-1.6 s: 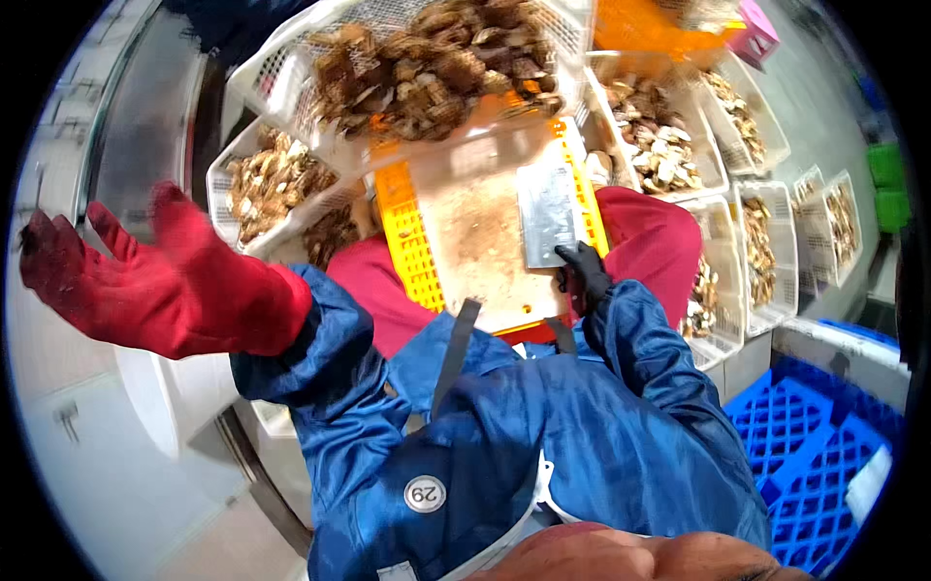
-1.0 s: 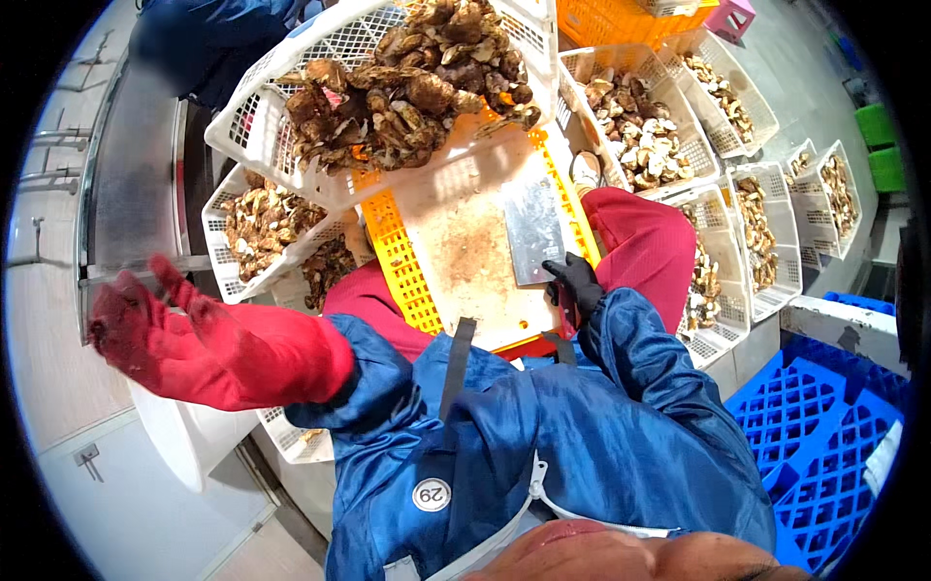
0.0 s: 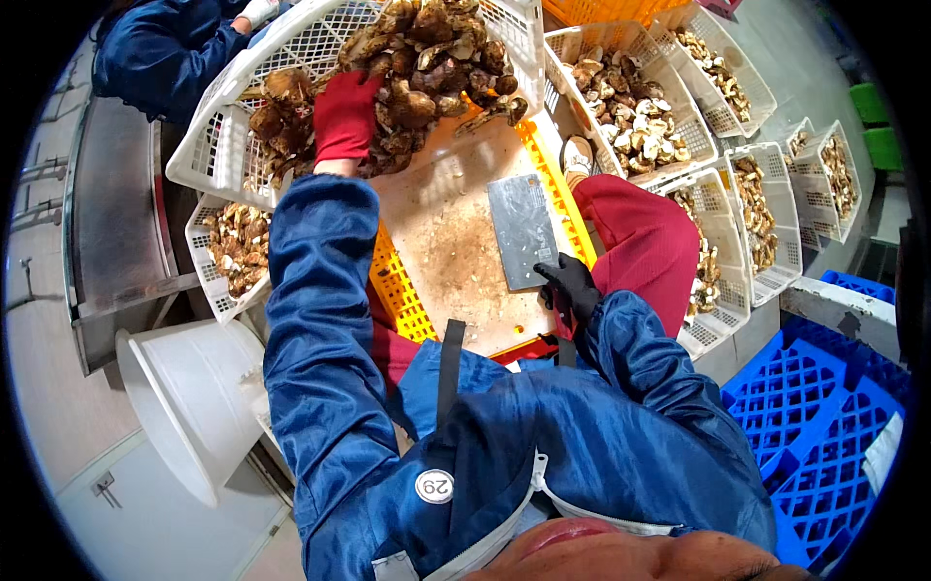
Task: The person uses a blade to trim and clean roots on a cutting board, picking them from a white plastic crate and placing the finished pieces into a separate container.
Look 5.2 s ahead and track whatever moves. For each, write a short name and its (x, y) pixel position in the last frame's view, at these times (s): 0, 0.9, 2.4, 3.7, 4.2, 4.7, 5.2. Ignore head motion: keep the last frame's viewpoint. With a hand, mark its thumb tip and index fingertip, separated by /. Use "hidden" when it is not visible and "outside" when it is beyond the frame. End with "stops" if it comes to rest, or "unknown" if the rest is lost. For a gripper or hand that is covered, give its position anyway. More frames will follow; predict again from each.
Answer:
steel cleaver: (524, 232) (498, 273) (546, 232) (471, 252) (554, 215) (525, 240) (543, 241)
mushroom with mottled round cap: hidden (478, 260) (469, 252) (459, 259) (475, 237) (259, 344) hidden
slender brown mushroom: (495, 113) (495, 113) (495, 113) (495, 113) (495, 113) (495, 113) (498, 162)
left hand: (368, 95)/(380, 75) (466, 286)/(451, 281) (442, 269)/(471, 253) (476, 267)/(447, 258) (489, 249)/(461, 220) (279, 339)/(245, 328) (442, 210)/(437, 184)
right hand: (537, 265)/(538, 265) (549, 316)/(552, 310) (567, 266)/(564, 262) (514, 291)/(520, 283) (571, 246)/(567, 242) (545, 269)/(543, 267) (566, 279)/(563, 274)

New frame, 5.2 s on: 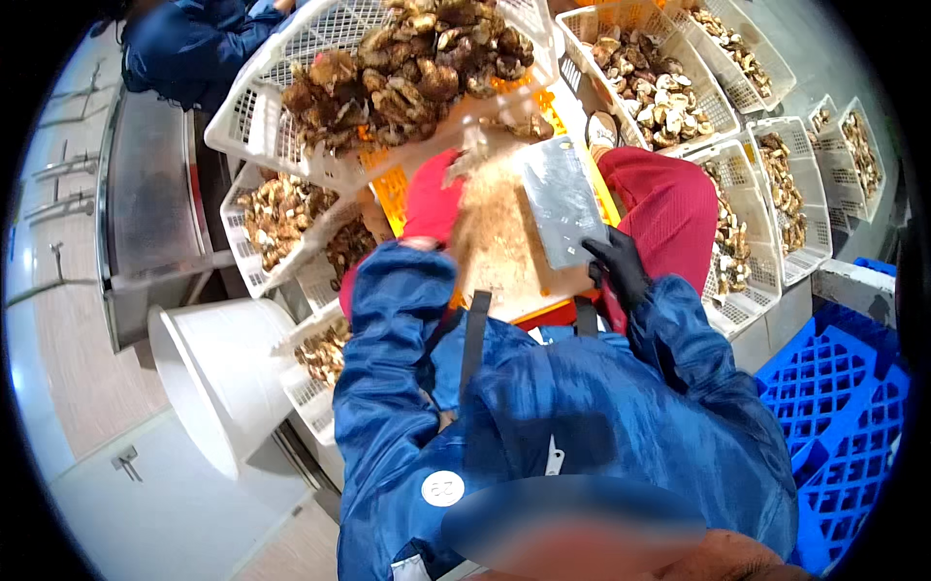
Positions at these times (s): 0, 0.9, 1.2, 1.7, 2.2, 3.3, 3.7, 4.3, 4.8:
steel cleaver: (561, 203) (507, 224) (504, 229) (487, 225) (568, 188) (550, 197) (537, 198) (541, 204) (528, 201)
slender brown mushroom: (512, 128) (489, 228) (493, 222) (500, 217) (483, 217) (296, 341) hidden hidden hidden
left hand: (461, 175)/(455, 152) (488, 243)/(471, 228) (496, 255)/(480, 243) (496, 252)/(481, 239) (465, 233)/(463, 217) (312, 332)/(282, 338) (332, 164)/(289, 151) (327, 76)/(291, 74) (293, 116)/(277, 109)
right hand: (586, 239)/(584, 236) (549, 266)/(558, 257) (547, 264)/(555, 257) (527, 254)/(534, 245) (588, 225)/(584, 223) (562, 229)/(562, 224) (550, 229)/(553, 227) (552, 235)/(558, 234) (540, 233)/(542, 231)

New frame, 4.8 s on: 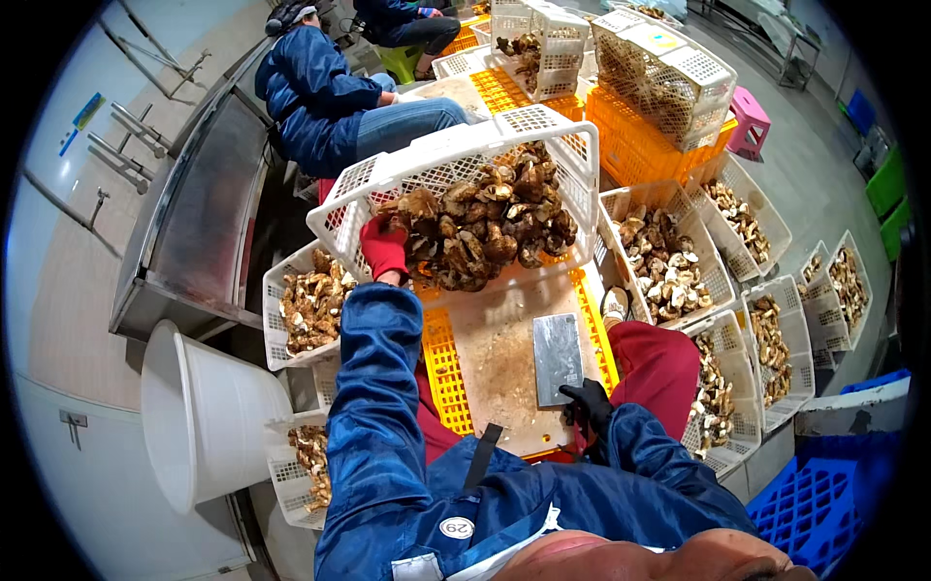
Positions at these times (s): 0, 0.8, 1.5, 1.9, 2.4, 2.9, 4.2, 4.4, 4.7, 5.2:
steel cleaver: (557, 360) (549, 364) (546, 358) (526, 390) (556, 346) (590, 351) (571, 353) (584, 354) stops
small pale-stemmed mushroom: (393, 222) (515, 378) (517, 375) (516, 379) (518, 374) (535, 365) hidden hidden hidden hidden
small tan mushroom piece: hidden hidden hidden hidden hidden hidden (458, 328) (535, 383) (484, 370) hidden
left hand: (398, 228)/(387, 215) (507, 386)/(493, 373) (504, 378)/(500, 380) (505, 384)/(498, 389) (507, 394)/(496, 390) (541, 374)/(535, 353) (453, 320)/(454, 316) (529, 371)/(525, 362) (468, 365)/(472, 366) (367, 362)/(357, 348)
right hand: (562, 388)/(563, 387) (570, 408)/(577, 399) (567, 397)/(575, 392) (559, 426)/(563, 421) (581, 385)/(582, 380) (591, 378)/(592, 375) (570, 385)/(572, 380) (581, 385)/(584, 378) stops

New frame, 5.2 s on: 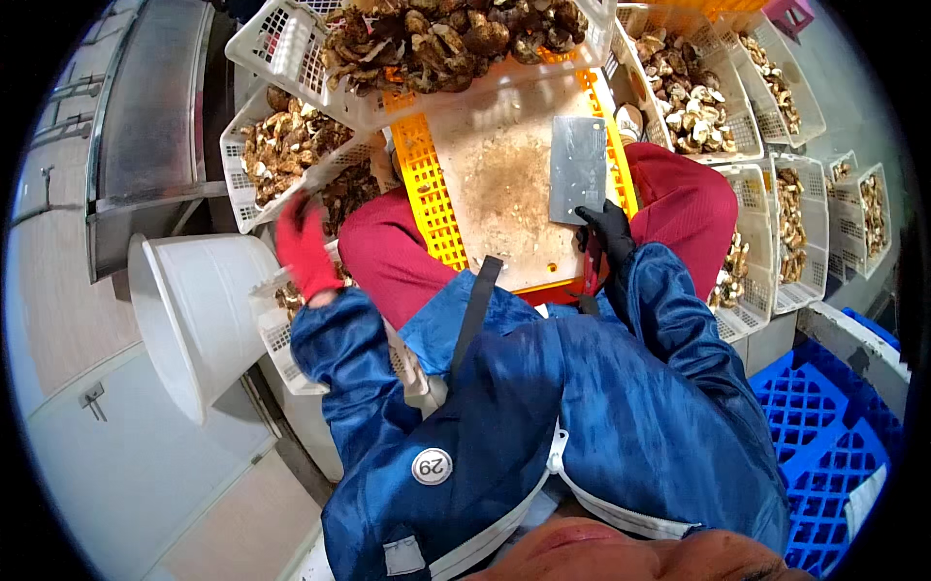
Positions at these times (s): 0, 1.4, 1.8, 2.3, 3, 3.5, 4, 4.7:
steel cleaver: (577, 171) (580, 167) (589, 176) (588, 173) (547, 205) (529, 184) (605, 178) (600, 175)
large brown mushroom: hidden (510, 190) (517, 183) (548, 228) (535, 194) (525, 200) (500, 218) (540, 184)
left hand: (312, 209)/(300, 195) (491, 191)/(488, 185) (503, 206)/(495, 175) (486, 199)/(492, 192) (520, 223)/(508, 207) (520, 231)/(508, 207) (486, 212)/(488, 193) (516, 183)/(558, 162)
right hand: (577, 207)/(581, 203) (587, 203)/(591, 199) (599, 220)/(599, 213) (598, 219)/(599, 213) (590, 257)/(596, 255) (573, 227)/(579, 222) (620, 218)/(615, 211) (617, 215)/(610, 217)

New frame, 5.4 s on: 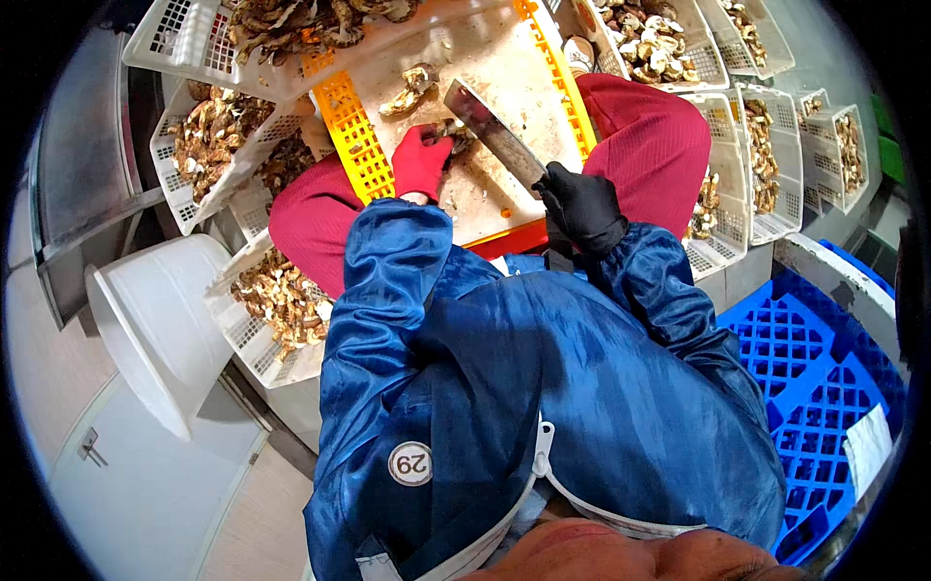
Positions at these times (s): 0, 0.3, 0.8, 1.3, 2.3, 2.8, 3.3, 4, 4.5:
steel cleaver: (495, 134) (491, 135) (555, 101) (547, 110) (548, 112) (535, 111) (499, 108) (493, 77) (536, 100)
large brown mushroom: (454, 134) (455, 137) (431, 155) (413, 153) (279, 315) hidden hidden hidden hidden
pale knobbly mushroom: (410, 90) (410, 90) (410, 90) (410, 90) (410, 90) (410, 90) (450, 119) (451, 107) (474, 92)
left hand: (449, 138)/(435, 128) (455, 146)/(437, 128) (430, 151)/(419, 129) (384, 150)/(411, 129) (284, 320)/(269, 325) (263, 211)/(252, 198) (451, 132)/(439, 122) (438, 147)/(416, 129) (479, 105)/(460, 76)
right hand: (542, 191)/(551, 185) (531, 190)/(539, 180) (574, 143)/(569, 138) (568, 147)/(562, 144) (565, 144)/(566, 142) (558, 144)/(557, 143) (545, 168)/(549, 158) (531, 125)/(532, 125) (548, 134)/(546, 132)

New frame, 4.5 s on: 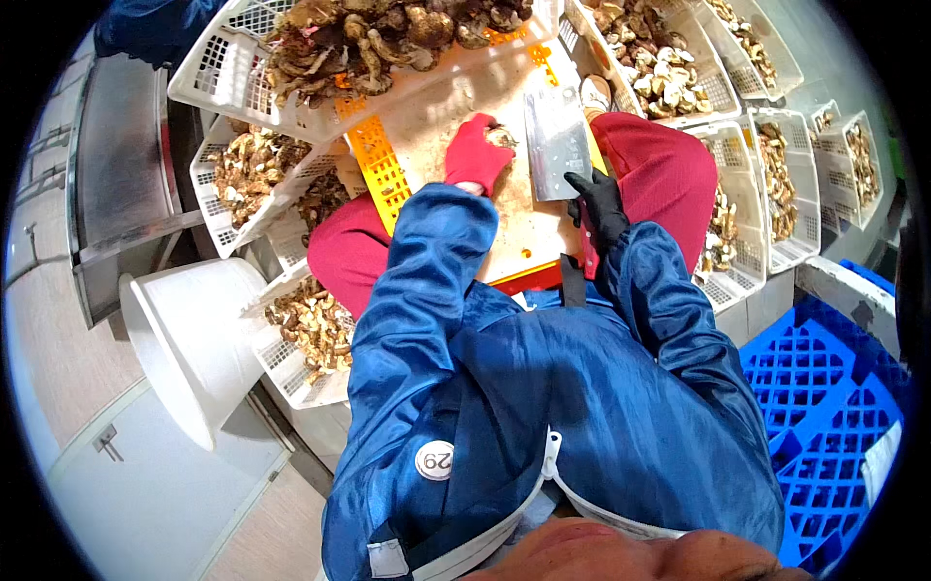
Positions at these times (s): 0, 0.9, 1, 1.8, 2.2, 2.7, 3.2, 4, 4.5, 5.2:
steel cleaver: (557, 144) (538, 156) (536, 156) (521, 169) (490, 199) (570, 138) (542, 166) (508, 185) (489, 165) (560, 144)
round-capped tan mushroom: hidden hidden hidden (483, 191) (489, 189) (487, 189) (492, 177) (486, 177) (481, 182) (440, 209)
left hand: (504, 149)/(487, 121) (388, 59)/(358, 52) (391, 54)/(362, 52) (479, 201)/(467, 192) (480, 210)/(466, 201) (463, 202)/(460, 194) (487, 179)/(479, 175) (475, 181)/(466, 175) (476, 182)/(467, 175) (421, 195)/(436, 168)
right hand: (569, 177)/(567, 175) (548, 188)/(553, 186) (548, 188)/(550, 188) (561, 222)/(563, 217) (541, 238)/(546, 232) (587, 183)/(586, 179) (574, 219)/(578, 211) (561, 233)/(571, 229) (535, 206)/(542, 199) (574, 175)/(570, 174)

